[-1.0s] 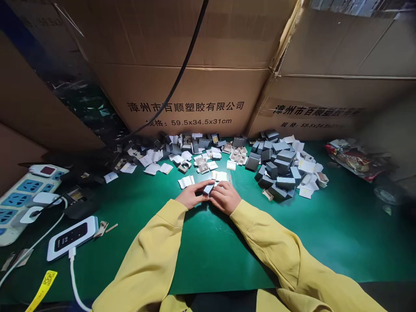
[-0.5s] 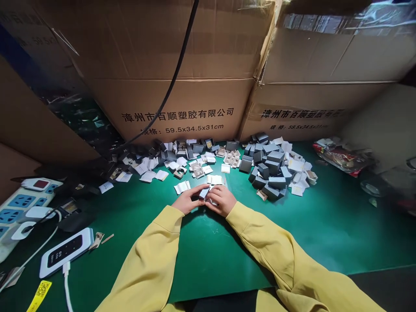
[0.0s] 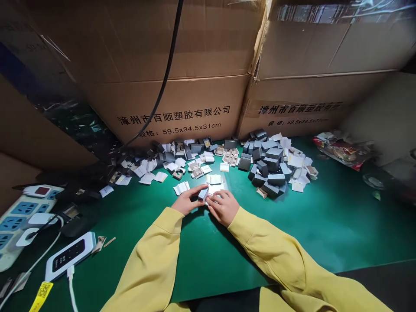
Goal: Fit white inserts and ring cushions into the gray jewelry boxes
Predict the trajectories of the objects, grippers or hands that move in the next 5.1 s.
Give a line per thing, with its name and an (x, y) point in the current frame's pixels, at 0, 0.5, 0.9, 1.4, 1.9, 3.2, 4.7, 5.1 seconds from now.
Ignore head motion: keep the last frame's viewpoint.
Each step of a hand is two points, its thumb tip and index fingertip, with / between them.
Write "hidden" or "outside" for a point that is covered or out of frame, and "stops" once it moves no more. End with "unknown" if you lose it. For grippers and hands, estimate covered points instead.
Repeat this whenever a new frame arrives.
gray jewelry box: (203, 194) (207, 195) (214, 201) (214, 200) (215, 203) (235, 184) hidden hidden
left hand: (206, 203)/(207, 186) (211, 202)/(211, 187) (216, 207)/(216, 191) (215, 205)/(210, 188) unknown
right hand: (209, 207)/(204, 200) (212, 200)/(209, 198) (213, 198)/(209, 197) (213, 201)/(208, 193) (215, 198)/(213, 197) (230, 181)/(232, 180) (221, 198)/(215, 199) (215, 193)/(209, 195)

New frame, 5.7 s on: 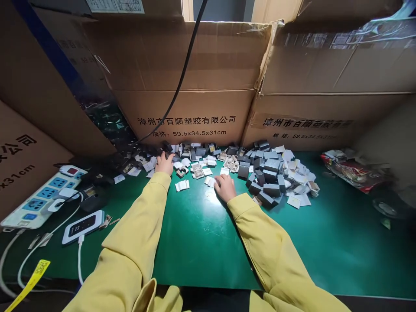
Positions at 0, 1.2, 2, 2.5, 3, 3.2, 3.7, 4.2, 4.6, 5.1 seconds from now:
gray jewelry box: (167, 151) (221, 182) (222, 182) (222, 182) (217, 178) (217, 179) (222, 181) (221, 183) (212, 177) (178, 174)
left hand: (172, 163)/(174, 155) (217, 182)/(219, 176) (218, 181)/(220, 177) (218, 182)/(220, 176) (213, 178)/(216, 174) (213, 178)/(216, 174) (217, 180)/(220, 177) (216, 180)/(220, 177) (204, 176)/(210, 174) (174, 176)/(182, 170)
right hand: (216, 183)/(214, 177) (231, 178)/(229, 174) (221, 186)/(216, 186) (220, 187)/(216, 188) (220, 188)/(214, 185) (222, 187)/(216, 183) (220, 183)/(220, 181) (219, 183)/(220, 184) (224, 186)/(220, 179) (231, 181)/(227, 181)

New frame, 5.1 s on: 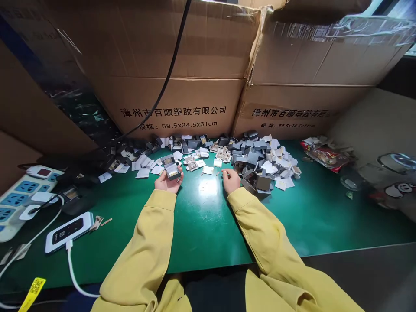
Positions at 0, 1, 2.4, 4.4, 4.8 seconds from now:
gray jewelry box: (171, 168) (199, 171) (201, 175) (185, 167) (180, 164)
white ring cushion: (208, 170) (201, 153) (194, 151) (203, 157) (197, 154)
left hand: (167, 170)/(176, 164) (194, 170)/(200, 168) (197, 171)/(199, 174) (178, 164)/(185, 164) (173, 162)/(180, 163)
right hand: (225, 171)/(220, 171) (214, 163)/(212, 163) (208, 168)/(208, 164) (200, 167)/(198, 167) (195, 173)/(196, 165)

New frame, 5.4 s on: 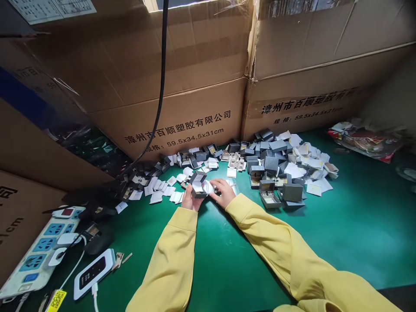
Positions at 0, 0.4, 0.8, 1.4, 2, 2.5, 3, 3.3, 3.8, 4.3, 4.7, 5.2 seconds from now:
gray jewelry box: (199, 185) (199, 184) (201, 186) (202, 184) (204, 183) (205, 183) (201, 182) (200, 182) (200, 182) (200, 183) (201, 184) (209, 183)
white ring cushion: (207, 186) (207, 188) (208, 190) (218, 176) (211, 186) (210, 188) (205, 189) (204, 188) (205, 189) (203, 185) (206, 188) hidden
left hand: (190, 183)/(196, 182) (192, 184)/(197, 181) (193, 184)/(197, 179) (198, 185)/(198, 179) (205, 189)/(201, 179) (204, 189)/(201, 179) (200, 187)/(197, 179) (200, 186)/(197, 178) (198, 186)/(196, 177) (197, 185)/(198, 179) (201, 187)/(200, 178) (206, 189)/(204, 179)
right hand: (211, 193)/(207, 183) (210, 195)/(207, 183) (209, 198)/(205, 183) (216, 182)/(218, 174) (208, 190)/(209, 180) (207, 192)/(211, 188) (206, 195)/(205, 185) (205, 198)/(203, 185) (205, 197)/(204, 188) (208, 196)/(205, 190) (209, 191)/(211, 184) (211, 189)/(212, 183)

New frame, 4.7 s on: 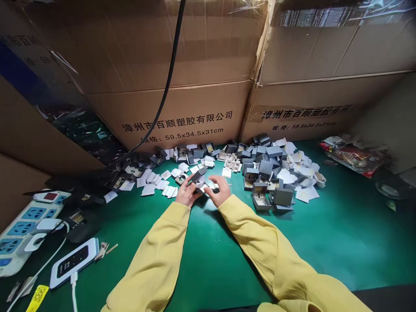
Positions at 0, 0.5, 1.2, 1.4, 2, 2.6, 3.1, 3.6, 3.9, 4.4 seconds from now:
gray jewelry box: (196, 180) (204, 180) (205, 181) (204, 181) (202, 181) (204, 183) (202, 182) (191, 180) (198, 181) (203, 185)
left hand: (196, 183)/(195, 174) (201, 186)/(200, 176) (202, 186)/(201, 177) (201, 185)/(200, 177) (200, 185)/(199, 176) (204, 190)/(202, 177) (202, 189)/(200, 178) (190, 184)/(188, 176) (192, 184)/(194, 175) (198, 185)/(199, 178)
right hand: (204, 188)/(206, 181) (206, 186)/(207, 181) (203, 189)/(202, 187) (202, 187)/(202, 186) (203, 187)/(200, 186) (206, 187)/(205, 193) (204, 187)/(205, 189) (195, 193)/(190, 185) (209, 180)/(205, 178) (204, 183)/(206, 184)

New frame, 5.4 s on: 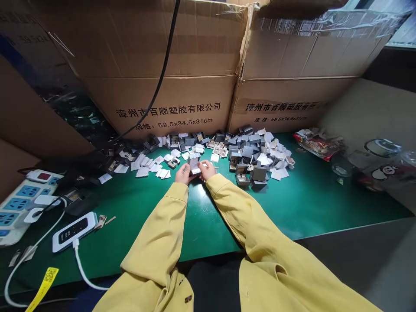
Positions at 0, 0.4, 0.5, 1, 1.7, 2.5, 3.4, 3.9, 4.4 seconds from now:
gray jewelry box: (195, 166) (197, 173) (199, 171) (200, 174) (217, 162) hidden hidden hidden hidden
gray jewelry box: hidden hidden hidden hidden hidden hidden (111, 168) (137, 172) (171, 171)
bunch of white inserts: (146, 166) (146, 166) (146, 166) (146, 166) (146, 166) (146, 166) (146, 166) (158, 166) (188, 174)
left hand: (190, 163)/(190, 161) (193, 173)/(194, 162) (198, 176)/(195, 163) (206, 180)/(201, 167) (221, 169)/(215, 154) (251, 151)/(252, 137) (118, 171)/(101, 165) (141, 174)/(136, 168) (177, 178)/(171, 161)
right hand: (197, 163)/(198, 166) (202, 167)/(202, 171) (205, 168)/(205, 171) unknown

